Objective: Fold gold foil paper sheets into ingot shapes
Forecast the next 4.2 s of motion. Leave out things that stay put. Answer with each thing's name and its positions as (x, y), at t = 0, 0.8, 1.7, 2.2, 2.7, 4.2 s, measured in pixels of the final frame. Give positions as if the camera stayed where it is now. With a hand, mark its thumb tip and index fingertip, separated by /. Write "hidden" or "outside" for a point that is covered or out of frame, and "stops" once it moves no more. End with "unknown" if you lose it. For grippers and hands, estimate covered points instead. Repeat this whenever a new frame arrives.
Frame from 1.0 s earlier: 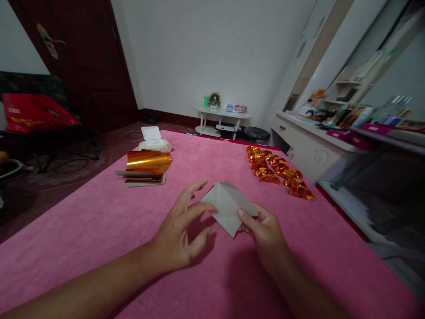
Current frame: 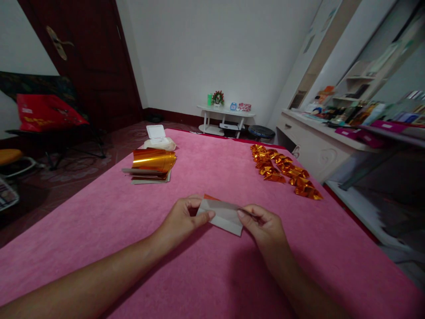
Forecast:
gold foil sheet with grey backing: (222, 215) (223, 219) (225, 220) (222, 229) (224, 230) (218, 223)
left hand: (216, 213)/(218, 214) (210, 221)/(208, 202) (215, 229)/(217, 231) (205, 212)/(212, 218) (213, 214)/(218, 193) (211, 207)/(211, 204)
right hand: (238, 212)/(239, 221) (237, 219)/(238, 203) (239, 215)/(236, 206) (243, 207)/(232, 205) (231, 221)/(231, 202) (236, 214)/(233, 216)

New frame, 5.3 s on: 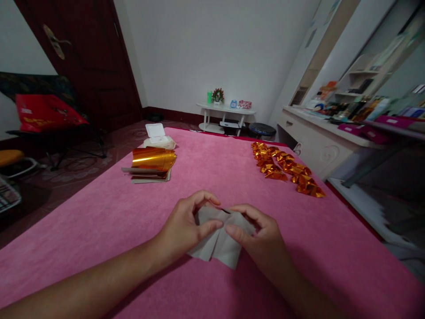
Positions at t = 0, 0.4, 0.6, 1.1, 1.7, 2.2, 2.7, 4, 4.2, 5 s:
gold foil sheet with grey backing: (220, 236) (230, 228) (227, 222) (229, 221) (227, 223) (221, 221) (223, 224) (222, 214) stops
left hand: (223, 223)/(219, 206) (225, 223)/(221, 205) (219, 211)/(214, 199) (206, 218)/(215, 228) (219, 213)/(216, 197) (209, 215)/(211, 193) (216, 226)/(214, 228) (210, 215)/(212, 217) (209, 213)/(212, 202) (212, 220)/(210, 213)
right hand: (226, 225)/(225, 214) (243, 211)/(241, 214) (245, 208)/(243, 215) (247, 209)/(244, 205) (245, 207)/(244, 207) (239, 215)/(242, 221) (243, 217)/(237, 223) (242, 222)/(244, 227) (242, 221)/(242, 208) (237, 223)/(238, 220)

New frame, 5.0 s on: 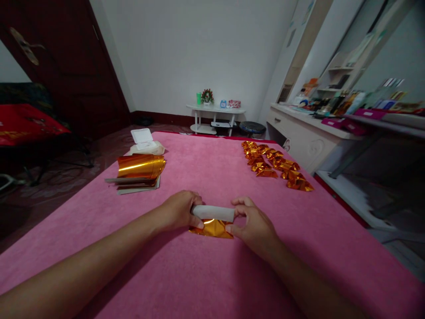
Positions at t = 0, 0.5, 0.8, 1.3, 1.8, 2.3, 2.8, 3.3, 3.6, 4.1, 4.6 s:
gold foil sheet with grey backing: (213, 221) (207, 231) (207, 233) (207, 223) (210, 223) (210, 218) (205, 214) (204, 213) (206, 213) stops
left hand: (204, 226)/(202, 219) (185, 234)/(187, 235) (183, 229)/(186, 234) (198, 218)/(192, 205) (202, 232)/(210, 228) (199, 226)/(208, 221) (205, 238)/(216, 233) (206, 237)/(214, 231) (206, 238)/(216, 233) (206, 230)/(210, 234) (205, 226)/(205, 231)
right hand: (229, 226)/(230, 222) (237, 226)/(232, 231) (237, 227)/(231, 233) (221, 230)/(226, 222) (228, 227)/(221, 236) (233, 235)/(218, 239) (224, 226)/(218, 230) (222, 226)/(222, 223) (225, 228)/(222, 228) stops

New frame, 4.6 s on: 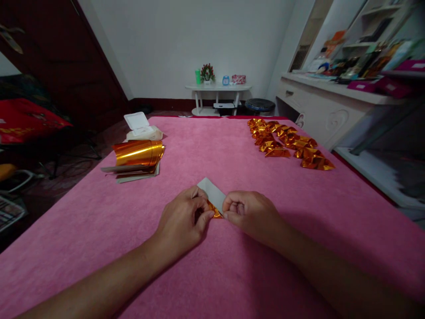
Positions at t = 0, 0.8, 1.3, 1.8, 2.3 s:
right hand: (232, 212)/(227, 214) (233, 214)/(228, 216) (232, 215)/(220, 216) (230, 226)/(222, 229) (231, 227)/(211, 222)

